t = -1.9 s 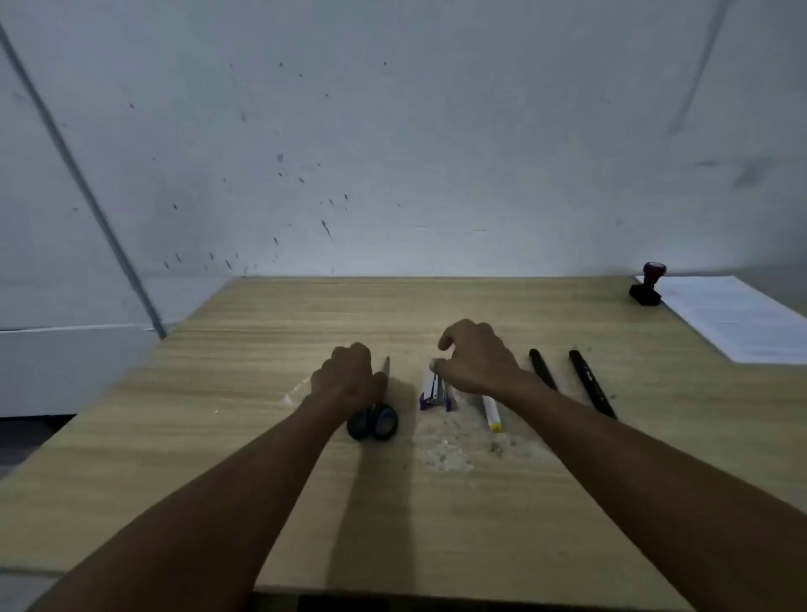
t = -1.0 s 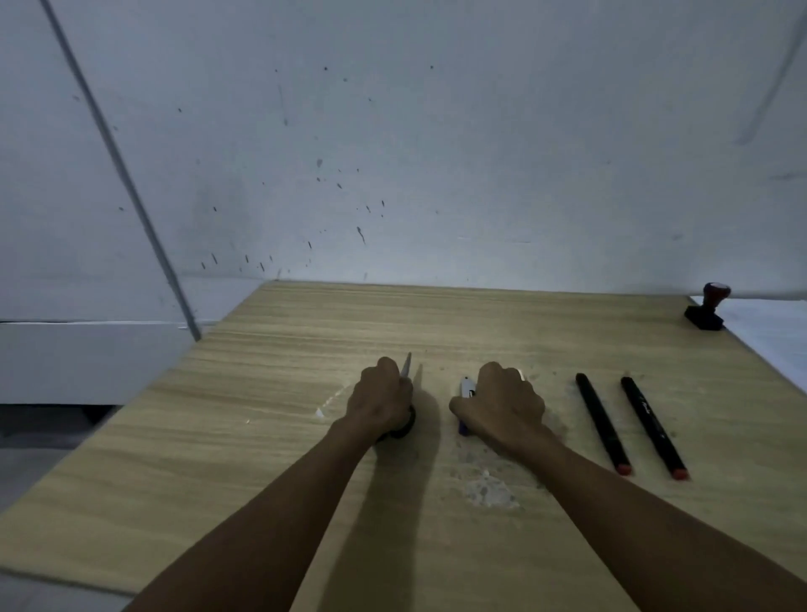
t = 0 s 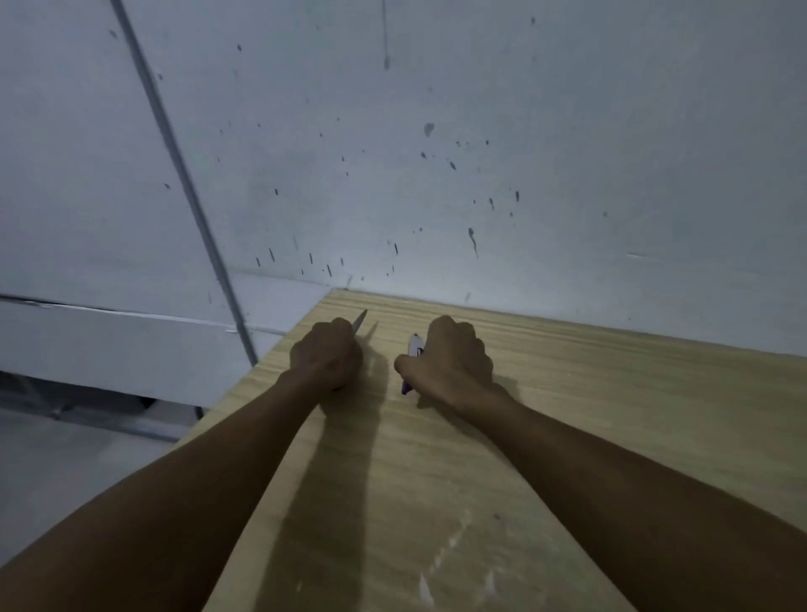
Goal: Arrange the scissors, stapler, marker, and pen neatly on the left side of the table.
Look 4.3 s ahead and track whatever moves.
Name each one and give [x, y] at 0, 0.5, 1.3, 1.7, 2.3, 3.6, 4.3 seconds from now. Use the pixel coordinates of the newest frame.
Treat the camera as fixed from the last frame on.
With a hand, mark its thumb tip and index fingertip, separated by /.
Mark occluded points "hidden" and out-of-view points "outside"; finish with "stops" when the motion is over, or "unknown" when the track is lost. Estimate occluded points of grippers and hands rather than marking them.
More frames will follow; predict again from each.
black-handled scissors: [358, 324] [348, 302] [342, 322] [345, 315] [330, 331] stops
small metal stapler: [412, 358] [385, 333] [365, 335] [369, 326] stops
white marker with yellow end: [752, 562] [752, 562] [752, 562] [752, 562] [752, 562] [642, 499] [425, 340]
black pen with red end: outside outside outside outside outside outside [484, 391]
left hand: [348, 335]/[342, 337] [338, 313]/[336, 321] [333, 301]/[330, 325] [338, 303]/[335, 303] [497, 368]/[502, 364] [729, 530]/[689, 532] [423, 360]/[414, 355]
right hand: [406, 365]/[425, 357] [378, 333]/[394, 327] [371, 323]/[379, 314] [376, 313]/[391, 314] [538, 400]/[550, 387] outside [486, 387]/[505, 388]

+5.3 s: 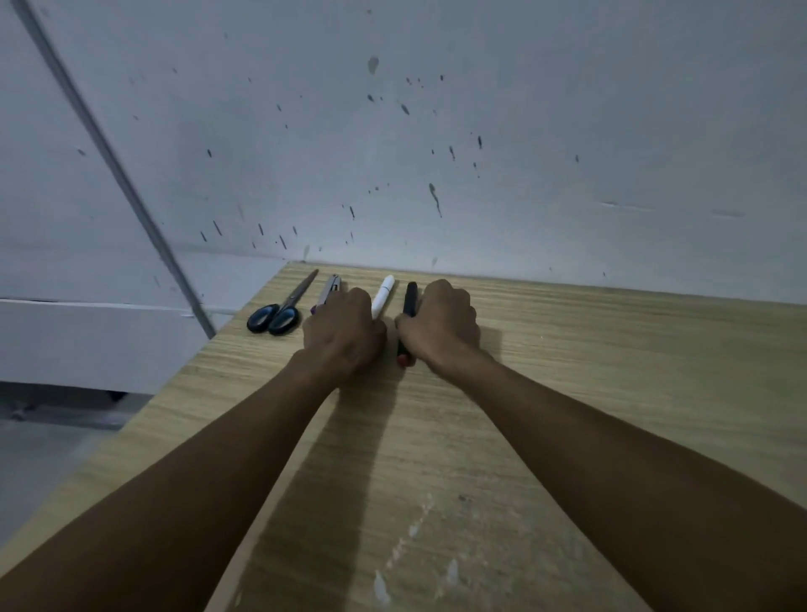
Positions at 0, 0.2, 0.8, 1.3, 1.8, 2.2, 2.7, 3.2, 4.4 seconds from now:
black pen with red end: [407, 322] [409, 319] [400, 307] stops
black pen with red end: outside outside outside outside outside [782, 531] [503, 402] [466, 312] [475, 320]
left hand: [376, 315]/[363, 314] [379, 314]/[362, 310] [422, 317]/[400, 302] [790, 522]/[757, 482] outside outside [544, 400]/[521, 418] [483, 314]/[458, 323] [707, 401]/[696, 377]
right hand: [399, 323]/[413, 319] [400, 315]/[413, 316] [465, 350]/[486, 332] outside outside outside [670, 543]/[684, 505] [579, 401]/[591, 381] outside

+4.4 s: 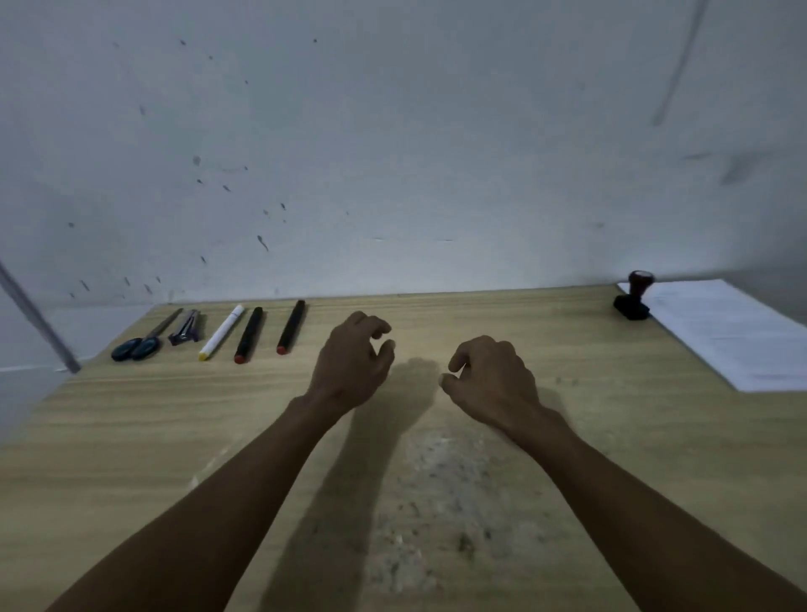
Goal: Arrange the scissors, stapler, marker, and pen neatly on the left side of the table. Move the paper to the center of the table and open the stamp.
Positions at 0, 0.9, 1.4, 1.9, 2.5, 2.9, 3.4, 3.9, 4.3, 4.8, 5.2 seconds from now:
printed paper sheets: [729, 332] [729, 332] [724, 343] [729, 349] [740, 344] [779, 310] [722, 263] [513, 329] [462, 329] [471, 415] [469, 462]
left hand: [390, 341]/[390, 330] [723, 363]/[709, 349] [760, 336]/[758, 328] [765, 328]/[765, 323] [753, 330]/[761, 325] [764, 338]/[724, 339] [708, 299]/[726, 288] [473, 377]/[490, 346] [402, 406]/[410, 371] [410, 463]/[410, 451] [410, 495]/[403, 497]
right hand: [439, 374]/[449, 363] [780, 391]/[775, 370] outside outside outside outside outside [646, 381]/[658, 335] [572, 406]/[568, 362] [562, 432]/[552, 415] [556, 488]/[566, 479]

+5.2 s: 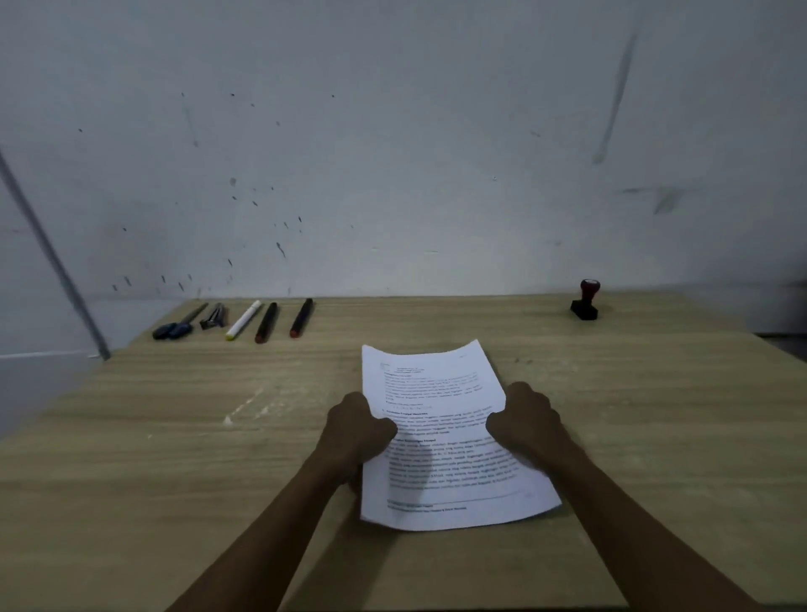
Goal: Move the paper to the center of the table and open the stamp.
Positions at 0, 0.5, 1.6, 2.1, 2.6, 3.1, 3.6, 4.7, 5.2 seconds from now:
printed paper sheets: [441, 433] [439, 433] [431, 438] [423, 441] stops
red-handled rubber stamp: [586, 300] [586, 300] [586, 300] [586, 300] [586, 300] [588, 294] [579, 306] [564, 385] [566, 391]
left hand: [387, 422]/[381, 420] [388, 433]/[361, 418] [384, 421]/[368, 408] [465, 373]/[447, 354] [535, 343]/[526, 327] [541, 314]/[536, 303] [532, 309]/[528, 297] [558, 429]/[528, 371] [565, 431]/[534, 373]
right hand: [492, 416]/[499, 410] [492, 426]/[505, 416] [493, 432]/[509, 426] [510, 388]/[530, 371] [573, 342]/[588, 329] [577, 296]/[597, 275] [581, 295]/[590, 288] [547, 372]/[554, 340] [557, 371]/[557, 352]

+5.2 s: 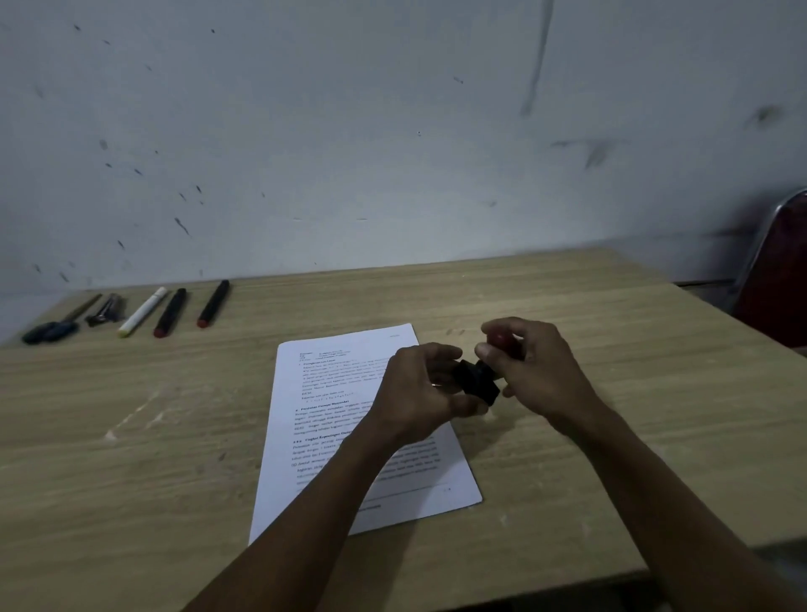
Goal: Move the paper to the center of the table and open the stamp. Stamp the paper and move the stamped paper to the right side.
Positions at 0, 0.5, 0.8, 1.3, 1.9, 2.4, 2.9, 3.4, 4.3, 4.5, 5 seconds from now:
red-handled rubber stamp: [492, 363] [502, 353] [500, 347] [526, 341] [540, 356] [526, 357] [471, 362] [410, 368] [392, 376] stops
black stamp cover: [469, 385] [473, 370] [473, 362] [467, 372] [486, 382] [485, 384] [461, 390] stops
left hand: [487, 408]/[459, 347] [498, 389]/[468, 345] [492, 382]/[487, 354] [495, 399]/[466, 354] [505, 398]/[479, 369] [506, 403]/[478, 361] [377, 362]/[374, 342] [288, 367]/[278, 349] [333, 400]/[334, 366] stops
right hand: [479, 344]/[481, 322] [495, 336]/[493, 333] [494, 330]/[490, 331] [521, 319]/[525, 312] [533, 334]/[540, 323] [518, 336]/[526, 322] [460, 344]/[465, 328] [396, 359]/[402, 334] [381, 372]/[385, 344] [382, 372]/[386, 341] [383, 371]/[389, 336]

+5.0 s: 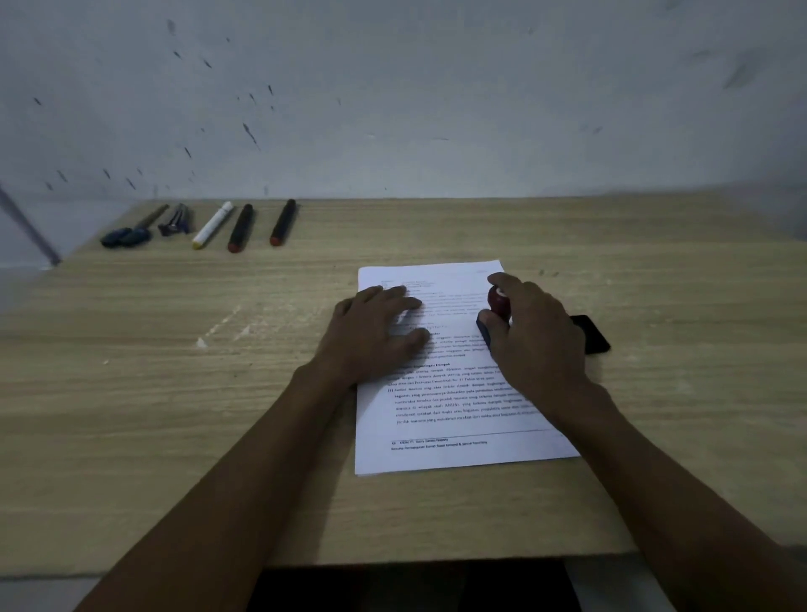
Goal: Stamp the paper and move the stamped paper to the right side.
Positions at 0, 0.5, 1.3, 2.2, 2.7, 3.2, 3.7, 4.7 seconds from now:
red-handled rubber stamp: [494, 314] [494, 317] [612, 293] [602, 310] [593, 306] stops
left hand: [425, 331]/[419, 298] [425, 334]/[420, 301] [430, 300]/[422, 270] [423, 304]/[417, 280] [402, 310]/[396, 288] [394, 317]/[387, 294] [392, 332]/[373, 317] [394, 326]/[364, 300]
right hand: [485, 308]/[493, 271] [483, 312]/[493, 276] [591, 282]/[602, 253] [577, 315]/[613, 254] [567, 311]/[594, 275] [572, 308]/[635, 268] [515, 363]/[552, 366] [547, 337]/[555, 345]

